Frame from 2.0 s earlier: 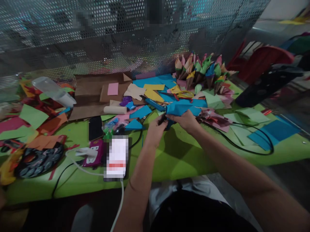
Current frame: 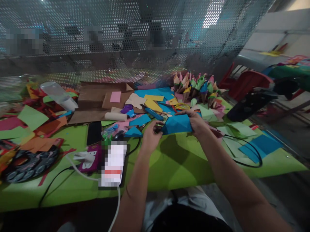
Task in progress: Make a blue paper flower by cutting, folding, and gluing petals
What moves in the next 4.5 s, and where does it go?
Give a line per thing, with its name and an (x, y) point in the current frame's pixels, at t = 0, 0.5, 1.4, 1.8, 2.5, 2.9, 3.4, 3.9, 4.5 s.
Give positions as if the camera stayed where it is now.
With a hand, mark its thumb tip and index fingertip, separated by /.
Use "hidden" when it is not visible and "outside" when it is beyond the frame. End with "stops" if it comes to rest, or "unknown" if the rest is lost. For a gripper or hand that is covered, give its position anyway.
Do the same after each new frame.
folded blue paper square: (177, 124) (173, 127) (173, 129) (172, 130) (176, 127) (177, 126) (177, 126) (177, 127) (174, 130)
left hand: (161, 134)/(164, 125) (159, 133)/(166, 124) (165, 127)/(166, 126) (164, 126)/(164, 129) (158, 123)/(160, 123) (160, 122)/(161, 121) (159, 124)/(161, 123) (161, 126)/(162, 126) (163, 127)/(165, 128)
right hand: (178, 116)/(175, 114) (169, 123)/(170, 120) (168, 124)/(169, 125) (168, 124)/(168, 125) (173, 118)/(174, 119) (176, 117)/(176, 117) (175, 117)/(176, 117) (174, 118)/(175, 119) (170, 122)/(171, 122)

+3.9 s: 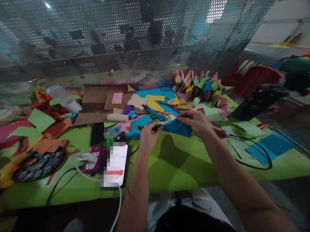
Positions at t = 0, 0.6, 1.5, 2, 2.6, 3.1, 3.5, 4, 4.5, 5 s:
folded blue paper square: (178, 128) (176, 131) (176, 130) (176, 129) (176, 130) (175, 131) (173, 132) (173, 134) (170, 128) (171, 131)
right hand: (175, 118)/(176, 119) (171, 123)/(172, 122) (173, 121)/(175, 122) (174, 121)/(175, 122) (173, 121)/(175, 122) (172, 124)/(173, 124) (168, 128)/(168, 126) (168, 128)/(169, 127) (177, 116)/(170, 116) (172, 124)/(169, 121)

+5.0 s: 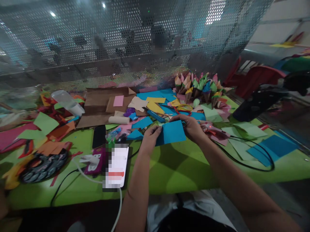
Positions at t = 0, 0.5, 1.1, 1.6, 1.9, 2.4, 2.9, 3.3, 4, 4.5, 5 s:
folded blue paper square: (171, 133) (173, 136) (172, 136) (167, 125) (170, 128) (171, 127) (168, 123) (167, 126) (166, 128) stops
left hand: (163, 126)/(161, 132) (166, 129)/(166, 134) (167, 128)/(166, 134) (155, 123)/(157, 125) (160, 126)/(163, 124) (162, 126)/(165, 124) (157, 125)/(159, 123) (157, 125)/(158, 123) (157, 128)/(159, 125) (161, 127)/(162, 123) (156, 124)/(156, 123)
right hand: (172, 126)/(169, 123) (173, 126)/(168, 126) (172, 125)/(167, 127) (178, 116)/(175, 119) (169, 125)/(167, 125) (170, 124)/(170, 124) (167, 126)/(169, 109) (166, 128)/(162, 119) (166, 129)/(159, 123) (166, 128)/(162, 127) (180, 114)/(176, 112)

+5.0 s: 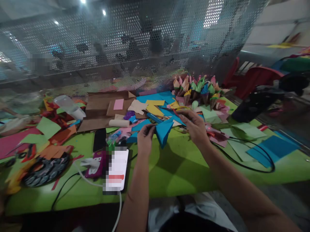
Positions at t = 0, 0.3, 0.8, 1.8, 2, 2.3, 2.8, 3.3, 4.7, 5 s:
folded blue paper square: (164, 131) (162, 132) (163, 133) (165, 134) (166, 134) stops
left hand: (155, 127)/(155, 126) (156, 126)/(154, 126) (157, 126)/(155, 127) (158, 127)/(158, 127) (160, 127)/(159, 128) (161, 127)/(160, 128) (161, 129)/(159, 129) (161, 129)/(160, 129) (161, 128)/(158, 124) (163, 131)/(163, 126)
right hand: (178, 116)/(175, 115) (175, 122)/(172, 115) (175, 122)/(173, 120) (174, 116)/(171, 122) (171, 123)/(173, 123) (171, 123)/(173, 120) (172, 119)/(176, 122) (173, 119)/(177, 122) (168, 127)/(169, 125) (168, 125)/(170, 123)

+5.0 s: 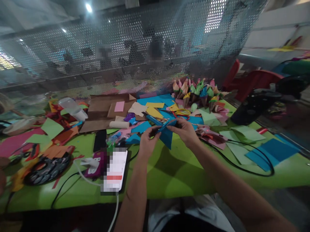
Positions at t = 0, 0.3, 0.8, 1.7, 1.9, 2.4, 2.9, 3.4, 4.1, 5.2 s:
folded blue paper square: (166, 134) (167, 136) (167, 135) (161, 133) (158, 133) (160, 136) (158, 134) (158, 137) (159, 129) (153, 124)
left hand: (161, 132)/(161, 127) (162, 133)/(162, 128) (165, 133)/(163, 132) (162, 132)/(160, 133) (162, 133)/(160, 133) (164, 136)/(160, 138) (161, 130)/(159, 133) (154, 128)/(153, 132) (155, 128)/(152, 132) (152, 127)/(149, 130)
right hand: (166, 126)/(168, 125) (167, 126)/(173, 123) (168, 126)/(173, 118) (162, 130)/(165, 131) (160, 132)/(161, 130) (158, 131)/(160, 132) (160, 131)/(164, 132) (161, 131)/(164, 131) (158, 131)/(161, 130) (158, 131)/(166, 132)

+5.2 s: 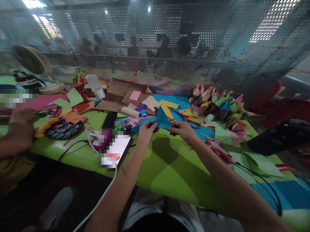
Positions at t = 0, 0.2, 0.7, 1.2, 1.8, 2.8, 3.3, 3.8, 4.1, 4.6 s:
folded blue paper square: (162, 120) (162, 119) (163, 121) (169, 134) (170, 135) (171, 138) (169, 138) (171, 134) (172, 129) (171, 127)
left hand: (160, 122)/(156, 124) (158, 121)/(155, 123) (160, 123)/(157, 125) (165, 128)/(163, 132) (165, 130)/(165, 132) (167, 130)/(168, 132) (167, 129)/(167, 131) (166, 127)/(164, 131) (164, 127)/(163, 129) (168, 130)/(165, 134)
right hand: (165, 128)/(172, 131) (165, 128)/(171, 130) (166, 126)/(168, 128) (167, 125)/(171, 126) (167, 126)/(169, 125) (168, 126)/(170, 125) (167, 127)/(171, 129) unknown

